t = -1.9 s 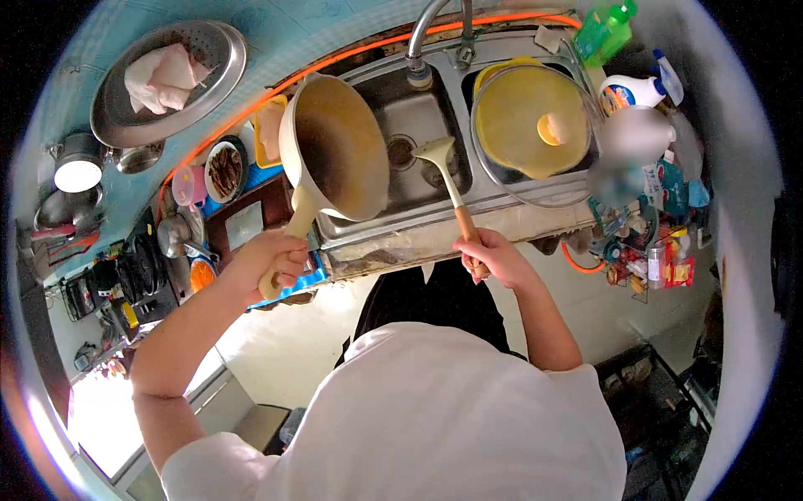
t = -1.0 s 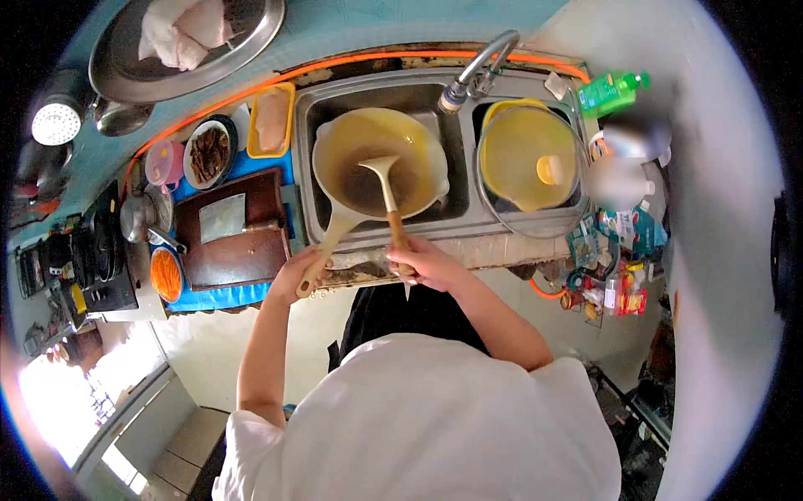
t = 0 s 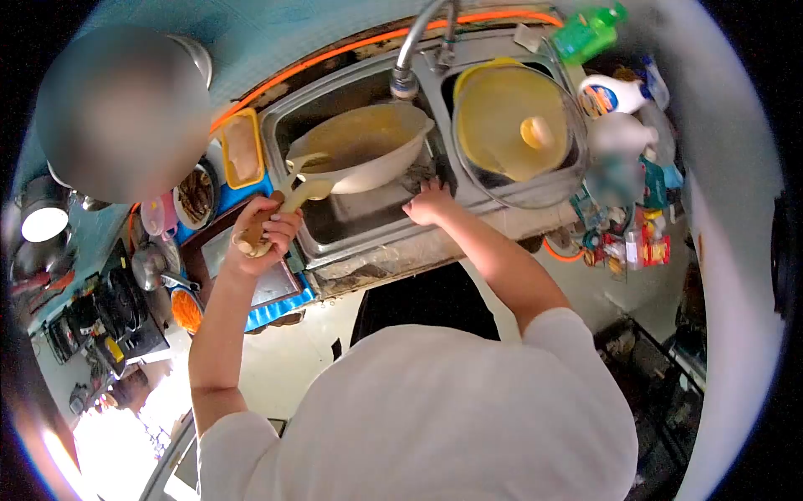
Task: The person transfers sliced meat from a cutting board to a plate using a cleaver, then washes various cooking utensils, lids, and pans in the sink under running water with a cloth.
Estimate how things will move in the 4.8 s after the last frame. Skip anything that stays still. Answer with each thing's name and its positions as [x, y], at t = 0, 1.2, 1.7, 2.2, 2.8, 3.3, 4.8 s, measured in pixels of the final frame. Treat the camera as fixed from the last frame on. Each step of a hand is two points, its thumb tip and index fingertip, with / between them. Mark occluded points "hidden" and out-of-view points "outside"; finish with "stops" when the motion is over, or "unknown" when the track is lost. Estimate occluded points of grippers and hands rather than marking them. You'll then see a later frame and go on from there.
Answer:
cream wok pan with long handle: [360, 149] [356, 166] [364, 162] stops
cream slotted spatula with wooden handle: [281, 194] [299, 241] [305, 221] [376, 179] [362, 181] [345, 180] [372, 185]
grey dishcloth: [418, 179] [359, 187] [337, 191] [337, 191] [337, 191] [392, 169] [404, 124]
left hand: [272, 202]/[298, 208] [302, 278]/[295, 273] [315, 259]/[311, 248] [386, 201]/[385, 198] [366, 198]/[372, 196] [348, 208]/[346, 204] [374, 224]/[365, 222]
right hand: [408, 209]/[418, 206] [375, 188]/[376, 181] [445, 88]/[447, 78] [429, 52]/[426, 50] [394, 176]/[398, 175] [394, 163]/[396, 152] [382, 105]/[383, 107]

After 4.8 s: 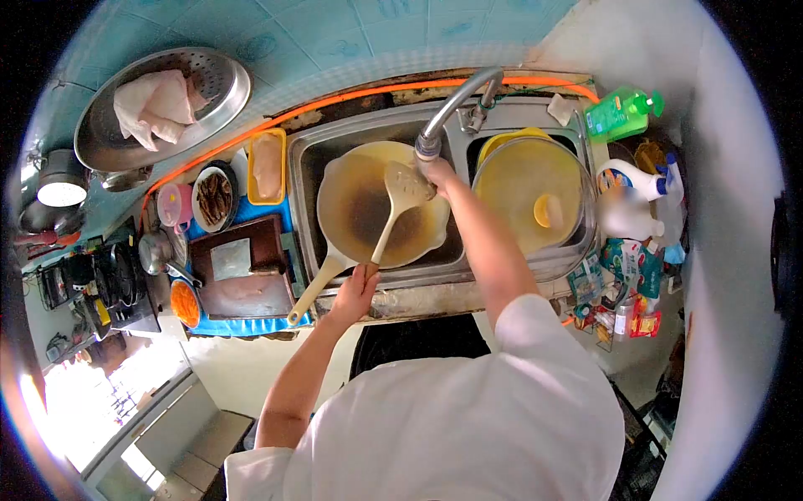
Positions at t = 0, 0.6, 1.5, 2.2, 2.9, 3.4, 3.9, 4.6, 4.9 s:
cream slotted spatula with wooden handle: [384, 238] [393, 231] [349, 243] [395, 237] [381, 231] [379, 248] [378, 250] [392, 238] [371, 255]
grey dishcloth: [425, 183] [410, 172] [403, 188] [389, 191] [399, 188] [397, 174] [389, 178] [384, 177] [414, 167]
left hand: [379, 276]/[372, 270] [391, 267]/[384, 266] [345, 279]/[337, 273] [391, 257]/[395, 270] [379, 250]/[386, 267] [376, 268]/[382, 283] [378, 277]/[376, 288] [398, 262]/[394, 270] [376, 287]/[375, 292]
right hand: [408, 158]/[408, 158] [407, 159]/[412, 161] [404, 155]/[403, 159] [381, 194]/[392, 174] [402, 176]/[412, 166] [396, 166]/[409, 170] [382, 179]/[397, 166] [385, 165]/[391, 153] [411, 153]/[417, 154]

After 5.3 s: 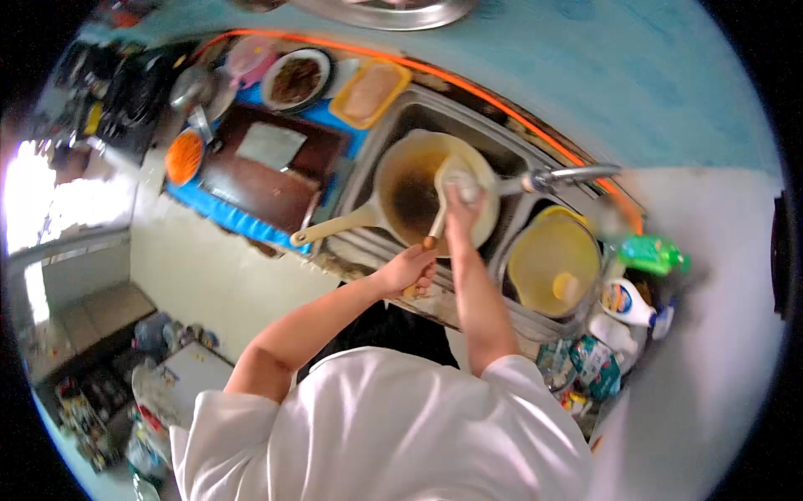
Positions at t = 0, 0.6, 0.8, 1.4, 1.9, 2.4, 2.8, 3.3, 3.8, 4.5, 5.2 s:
cream slotted spatula with wooden handle: [435, 230] [321, 209] [235, 184] [224, 168] stops
grey dishcloth: [464, 185] [484, 199] [481, 210] [433, 217] [383, 198] [426, 202] [438, 201] [469, 248] [466, 309] stops
left hand: [436, 252]/[431, 263] [289, 252]/[283, 236] [230, 223]/[224, 219] [260, 199]/[255, 185] [387, 190]/[388, 180] [416, 186]/[423, 184] [432, 193]/[441, 198] [390, 208]/[385, 190] [328, 241]/[333, 219] [376, 228]/[382, 241] [378, 220]/[393, 240]
right hand: [455, 182]/[478, 180] [477, 190]/[498, 191] [474, 198]/[493, 201] [443, 211]/[442, 211] [458, 217]/[469, 213] [428, 194]/[432, 193] [442, 198]/[442, 206] [462, 257]/[481, 241] [462, 316]/[478, 310] [526, 165]/[539, 179] [511, 181]/[519, 187]

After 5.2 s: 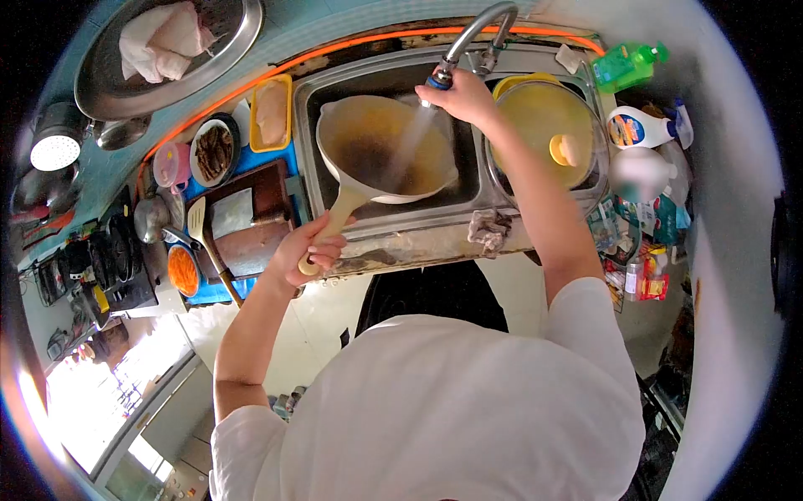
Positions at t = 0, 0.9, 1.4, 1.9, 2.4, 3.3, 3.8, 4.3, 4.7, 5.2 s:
grey dishcloth: [488, 230] [488, 230] [488, 230] [488, 230] [488, 230] [488, 230] [488, 230] [488, 230] [476, 221] [407, 156]
left hand: [326, 214]/[352, 220] [369, 222]/[363, 227] [365, 212]/[364, 219] [367, 209]/[376, 211] [380, 207]/[371, 213] [387, 211]/[384, 217] [393, 214]/[391, 219] [380, 207]/[373, 213] [351, 218]/[352, 222] [319, 229]/[333, 236]
right hand: [419, 91]/[437, 90] [410, 83]/[424, 85] [402, 71]/[416, 69] [426, 88]/[441, 79] [404, 76]/[418, 66] [406, 72]/[417, 62] [413, 74]/[422, 61] [461, 165]/[472, 150] [483, 217]/[481, 201] [399, 146]/[406, 143]

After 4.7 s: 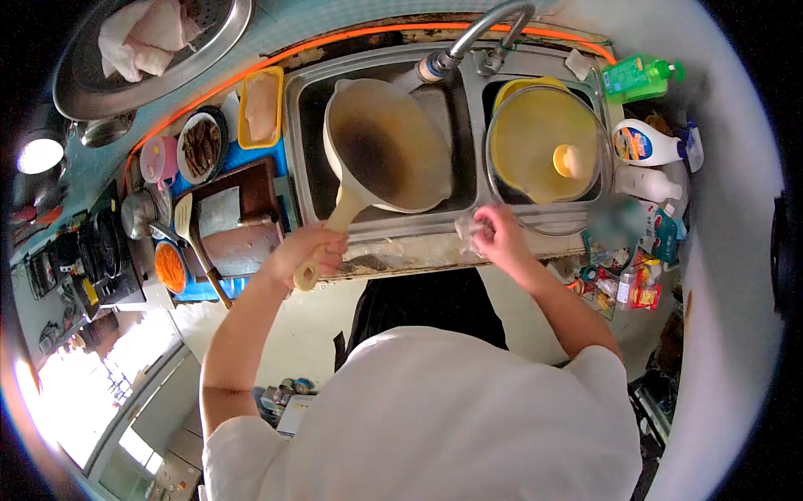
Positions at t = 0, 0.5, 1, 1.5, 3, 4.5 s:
cream wok pan with long handle: [386, 145] [354, 141] [353, 138] [357, 138] [366, 142] [357, 141]
grey dishcloth: [472, 232] [400, 153] [351, 185] [345, 118] [322, 134] [323, 132]
left hand: [340, 231]/[341, 236] [307, 238]/[322, 245] [302, 234]/[317, 243] [298, 232]/[311, 240] stops
right hand: [480, 230]/[479, 213] [394, 144]/[402, 142] [357, 191]/[347, 183] [354, 113]/[358, 103] [324, 136]/[328, 123] [321, 156]/[321, 140]

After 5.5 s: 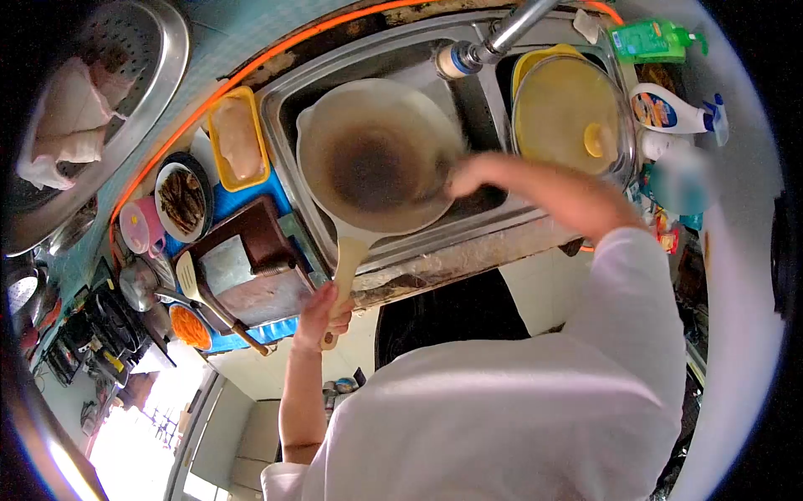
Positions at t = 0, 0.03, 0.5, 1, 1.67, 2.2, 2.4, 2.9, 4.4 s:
cream wok pan with long handle: [380, 158] [380, 159] [379, 159] [380, 161] [378, 156] [384, 159] [386, 164] [389, 195] [364, 339]
grey dishcloth: [440, 179] [441, 155] [376, 130] [432, 137] [382, 210] [416, 114] [451, 170] [467, 142] hidden
left hand: [333, 286]/[344, 286] [333, 287]/[344, 286] [334, 286]/[343, 288] [336, 289]/[342, 291] [337, 288]/[348, 288] [334, 289]/[359, 286] [339, 290]/[362, 290] [378, 314]/[377, 312] [413, 386]/[391, 375]
right hand: [435, 190]/[423, 181] [440, 169]/[428, 160] [373, 159]/[363, 144] [445, 159]/[440, 155] [399, 226]/[382, 227] [438, 133]/[435, 128] [444, 194]/[449, 193] [472, 177]/[474, 175] [385, 367]/[387, 358]

